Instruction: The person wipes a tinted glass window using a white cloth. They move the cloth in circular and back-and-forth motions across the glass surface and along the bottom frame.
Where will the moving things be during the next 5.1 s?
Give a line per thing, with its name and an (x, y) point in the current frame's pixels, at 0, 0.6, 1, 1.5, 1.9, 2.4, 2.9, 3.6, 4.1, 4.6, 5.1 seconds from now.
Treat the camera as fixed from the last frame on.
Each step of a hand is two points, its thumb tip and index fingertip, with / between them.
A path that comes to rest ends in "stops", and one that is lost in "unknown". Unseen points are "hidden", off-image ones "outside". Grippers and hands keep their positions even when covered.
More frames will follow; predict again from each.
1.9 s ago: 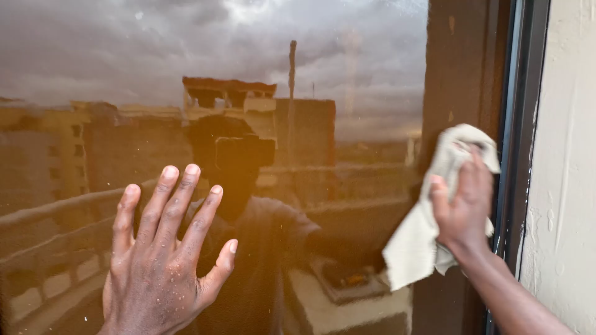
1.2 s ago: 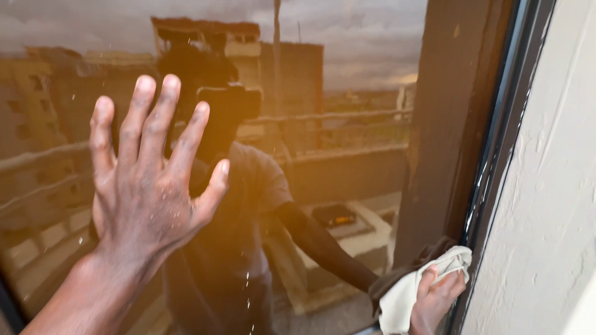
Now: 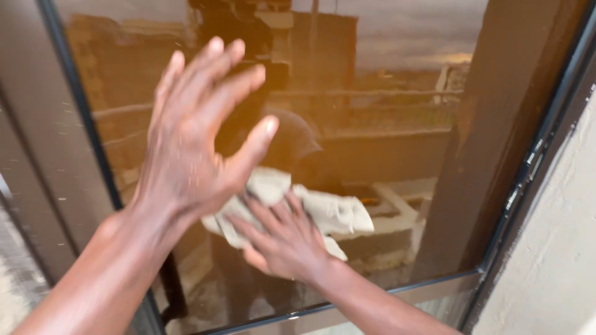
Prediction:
white cloth: (293, 207) (277, 84) (225, 233) (238, 316) (286, 306) (397, 185) (254, 175) (449, 172) (331, 139) (339, 194) (409, 142)
left hand: (268, 124)/(259, 74) (191, 205)/(149, 150) (173, 214)/(121, 162) (167, 206)/(139, 163) (178, 210)/(170, 168) (192, 205)/(183, 161) (191, 213)/(184, 157) (192, 211)/(182, 158) (201, 215)/(181, 162) (194, 218)/(185, 164) (202, 222)/(186, 167)
right hand: (248, 247)/(228, 214) (225, 98)/(223, 51) (175, 245)/(171, 216) (211, 330)/(197, 327) (299, 312)/(276, 301) (397, 177)/(395, 174) (221, 199)/(223, 167) (455, 156)/(478, 141) (309, 136)/(337, 111) (316, 219)/(313, 196) (402, 121)/(437, 106)

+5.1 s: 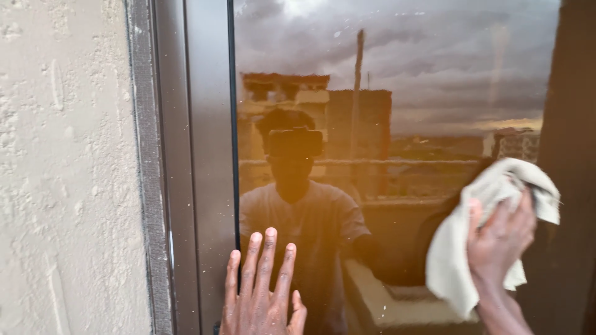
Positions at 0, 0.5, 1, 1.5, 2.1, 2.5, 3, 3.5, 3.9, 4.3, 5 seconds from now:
white cloth: (484, 223) (305, 271) (457, 264) (496, 237) (401, 247) (532, 236) (473, 199) (315, 261) (403, 267) (463, 209) (376, 165)
left hand: (294, 296)/(291, 243) (287, 309)/(285, 246) (293, 294)/(296, 255) (293, 291)/(292, 260) (290, 293)/(282, 251) (288, 294)/(280, 251) (285, 295)/(281, 244) (282, 296)/(273, 257) (290, 271)/(277, 228) (297, 209)/(278, 156) (302, 199)/(287, 157)
right hand: (475, 204)/(507, 191) (270, 289)/(261, 260) (442, 277)/(451, 257) (486, 210)/(508, 211) (384, 257)/(388, 241) (536, 207)/(559, 199) (466, 174)/(495, 162) (290, 274)/(280, 240) (378, 270)/(370, 240) (449, 210)/(457, 171) (356, 173)/(370, 139)

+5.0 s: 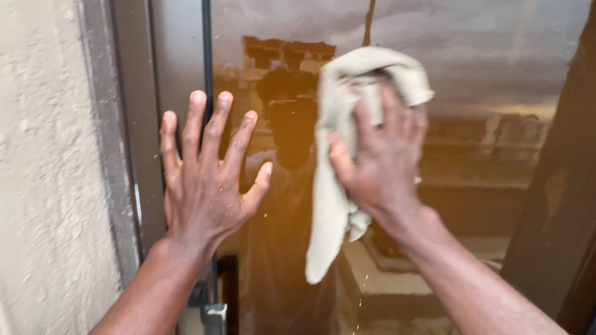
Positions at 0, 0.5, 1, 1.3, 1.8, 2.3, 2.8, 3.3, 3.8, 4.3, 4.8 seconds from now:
white cloth: (359, 130) (387, 182) (410, 169) (424, 160) (396, 249) (298, 262) (229, 296) (181, 304) (230, 314) (231, 325) outside
left hand: (268, 161)/(253, 111) (269, 165)/(257, 109) (280, 161)/(268, 102) (281, 169)/(268, 115) (278, 177)/(270, 125) (259, 176)/(251, 127) (203, 301)/(185, 269) (205, 289)/(225, 302) (220, 311)/(227, 325) (207, 328)/(187, 303) (178, 306)/(205, 329)
right hand: (335, 138)/(355, 100) (407, 169)/(401, 139) unknown

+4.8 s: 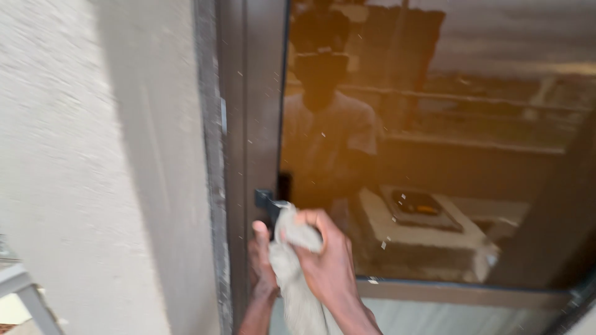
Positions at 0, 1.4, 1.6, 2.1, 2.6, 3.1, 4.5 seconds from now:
white cloth: (296, 265) (331, 296) (377, 302) (445, 293) (500, 325) (490, 325) outside
left hand: (259, 227)/(278, 249) (272, 244)/(287, 270) (271, 253)/(270, 252) (433, 279)/(432, 260) (439, 297)/(451, 281) (443, 320)/(455, 302) (449, 317)/(452, 302)
right hand: (290, 237)/(298, 223) (331, 289)/(332, 271) (378, 287)/(390, 280) (455, 309)/(455, 256) (542, 308)/(551, 317) (544, 307)/(546, 304) (552, 310)/(547, 307)

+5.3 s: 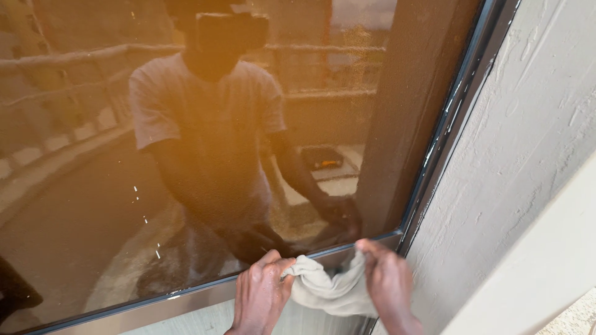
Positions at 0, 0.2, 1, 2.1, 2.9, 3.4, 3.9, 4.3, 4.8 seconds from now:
white cloth: (328, 287) (333, 290) (322, 291) (340, 283) (335, 290) (326, 294) (314, 291) stops
right hand: (366, 247)/(359, 242) (364, 246)/(359, 243) (349, 251)/(346, 249) (389, 249)/(385, 245) (375, 252)/(367, 247) (359, 256)/(347, 251) (341, 263)/(325, 258) (333, 271)/(315, 262) (334, 269)/(316, 259)

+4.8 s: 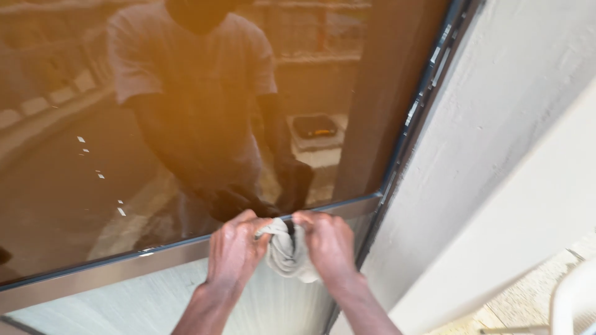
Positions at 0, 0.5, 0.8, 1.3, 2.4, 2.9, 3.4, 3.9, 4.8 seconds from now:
white cloth: (287, 251) (282, 249) (286, 256) (304, 246) (280, 254) (305, 240) (306, 244) (314, 238) (301, 250)
left hand: (267, 236)/(275, 227) (247, 242)/(259, 218) (250, 241)/(268, 224) (266, 239)/(265, 226) (259, 237)/(260, 225) (268, 238)/(264, 226) stops
right hand: (311, 228)/(293, 219) (314, 226)/(298, 223) (301, 220)/(294, 217) (338, 208)/(331, 203) (305, 224)/(293, 222) (346, 207)/(344, 197) (345, 212)/(335, 203) (350, 206)/(371, 198) (335, 212)/(333, 205)

